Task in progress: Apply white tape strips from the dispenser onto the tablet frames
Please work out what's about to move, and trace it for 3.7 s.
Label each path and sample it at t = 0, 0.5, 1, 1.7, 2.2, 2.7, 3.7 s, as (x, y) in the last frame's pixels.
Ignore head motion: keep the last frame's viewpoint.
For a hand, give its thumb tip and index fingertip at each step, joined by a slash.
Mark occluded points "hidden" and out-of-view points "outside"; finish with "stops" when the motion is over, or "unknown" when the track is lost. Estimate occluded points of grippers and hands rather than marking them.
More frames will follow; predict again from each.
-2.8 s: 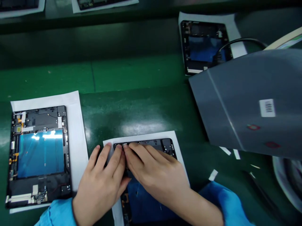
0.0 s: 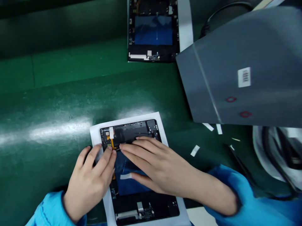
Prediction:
black tablet frame with white liner sheet: (153, 30) (153, 30) (153, 30) (153, 30) (153, 30) (153, 30) (86, 41)
white tape strip: (126, 176) (122, 168) (122, 167) (111, 148) (113, 149) (112, 148) (119, 148)
left hand: (112, 167)/(116, 153) (113, 167)/(116, 151) (111, 169)/(116, 153) (114, 167)/(117, 152) (114, 169)/(118, 153) (115, 167)/(115, 150) (65, 46)/(57, 45)
right hand: (129, 170)/(121, 151) (126, 162)/(117, 145) (125, 162)/(117, 149) (125, 149)/(115, 148) (127, 143)/(118, 149) (127, 144)/(116, 148) (167, 156)/(151, 154)

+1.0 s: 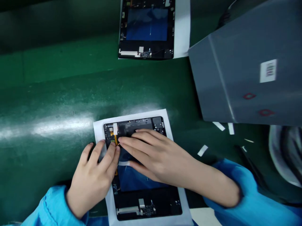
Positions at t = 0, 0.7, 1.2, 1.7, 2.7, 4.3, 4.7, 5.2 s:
black tablet frame with white liner sheet: (147, 24) (147, 24) (147, 24) (147, 24) (93, 28) (141, 181) (138, 178) (138, 178)
white tape strip: (124, 163) (114, 144) (116, 145) (115, 144) (122, 144) hidden hidden hidden
white tape strip: hidden hidden hidden hidden hidden outside (128, 139) (114, 131)
left hand: (113, 164)/(119, 149) (116, 163)/(119, 148) (116, 165)/(120, 149) (118, 163)/(118, 146) (69, 38)/(61, 37) (99, 192)/(104, 178) (113, 155)/(112, 139) (114, 157)/(115, 142)
right hand: (128, 158)/(120, 145) (128, 145)/(118, 144) (131, 139)/(120, 145) (130, 140)/(119, 144) (172, 153)/(155, 151) (293, 151)/(293, 160) (133, 145)/(128, 141) (121, 141)/(115, 135)

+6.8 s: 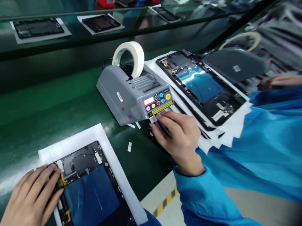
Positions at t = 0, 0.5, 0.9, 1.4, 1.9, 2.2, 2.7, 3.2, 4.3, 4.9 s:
black tablet frame with white liner sheet: (91, 196) (91, 196) (91, 196) (91, 196) (91, 196) (91, 196) (91, 196) (91, 196) (91, 196) (95, 212)
white tape strip: (60, 166) (60, 166) (60, 166) (60, 166) (60, 166) (60, 166) (60, 166) (60, 166) (60, 166) (60, 174)
white tape strip: (153, 119) (120, 183) (69, 206) (63, 215) (65, 217) (66, 218) (62, 202) (60, 189) (69, 184) (70, 184)
left hand: (58, 193)/(59, 172) (63, 204)/(63, 191) (69, 211)/(70, 195) (70, 210)/(73, 191) (69, 210)/(72, 191) (69, 209)/(72, 190) (71, 210)/(73, 189) (71, 210)/(74, 190) (71, 207)/(70, 190) (42, 160)/(45, 160)
right hand: (151, 124)/(152, 117) (129, 173)/(125, 174) (82, 196)/(77, 183) (81, 201)/(76, 184) (80, 207)/(76, 193) (82, 206)/(74, 192) (77, 192)/(70, 181) (76, 185)/(71, 186) (87, 180)/(77, 183) (103, 183)/(91, 181)

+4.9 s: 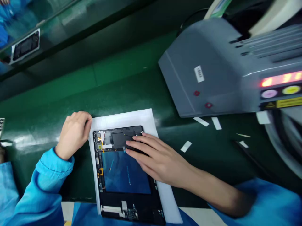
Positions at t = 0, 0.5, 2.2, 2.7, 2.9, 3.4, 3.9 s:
black tablet frame with white liner sheet: (126, 174) (123, 175) (45, 148) (45, 148) hidden hidden hidden
white tape strip: (102, 136) (100, 136) (32, 126) hidden hidden hidden hidden
white tape strip: (108, 146) (106, 146) (36, 133) hidden hidden hidden hidden
white tape strip: hidden hidden (192, 135) (125, 143) (131, 136) (147, 145) (155, 148)
right hand: (138, 158)/(127, 152) (137, 157)/(124, 152) (202, 141)/(190, 139) (131, 142)/(126, 139) (136, 137)/(131, 134) (151, 142)/(149, 135) (161, 144)/(158, 139)

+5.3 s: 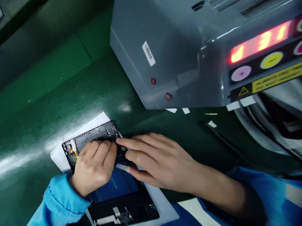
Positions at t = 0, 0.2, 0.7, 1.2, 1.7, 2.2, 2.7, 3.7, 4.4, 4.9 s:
white tape strip: (123, 168) (122, 167) (119, 167) (117, 167) (116, 168) (118, 171) (118, 172) (120, 168) (121, 168) (122, 173)
left hand: (112, 151)/(116, 144) (110, 150)/(114, 144) (110, 148)/(112, 144) (108, 152)/(113, 145) (114, 141)/(115, 138) (109, 148)/(109, 145) (107, 156)/(111, 143) (111, 160)/(112, 148) stops
right hand: (128, 162)/(127, 157) (126, 162)/(125, 157) (123, 161)/(124, 155) (123, 164)/(121, 157) (122, 165)/(118, 157) (122, 172)/(122, 163) (121, 169)/(121, 160) (122, 166)/(121, 157) (122, 165)/(121, 159) (123, 170)/(119, 160)

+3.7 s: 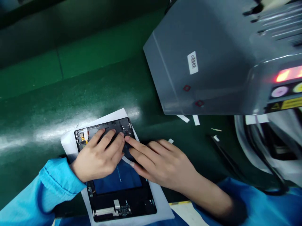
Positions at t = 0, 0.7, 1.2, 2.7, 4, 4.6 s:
black tablet frame with white liner sheet: (116, 171) (116, 171) (116, 171) (116, 171) (116, 171) (94, 170)
white tape strip: (85, 134) (85, 134) (85, 134) (85, 134) (85, 134) (74, 125)
white tape strip: hidden hidden hidden hidden (90, 146) (79, 138)
white tape strip: (128, 161) (128, 161) (131, 165) (127, 137) (124, 138) (113, 134)
left hand: (122, 152)/(125, 141) (120, 151)/(124, 142) (121, 151)/(125, 140) (120, 152)/(125, 140) (70, 166)/(67, 157) (65, 163)/(61, 145)
right hand: (132, 159)/(131, 151) (132, 158)/(131, 153) (135, 162)/(131, 152) (130, 139)/(126, 135) (136, 161)/(128, 151) (137, 167)/(130, 153)

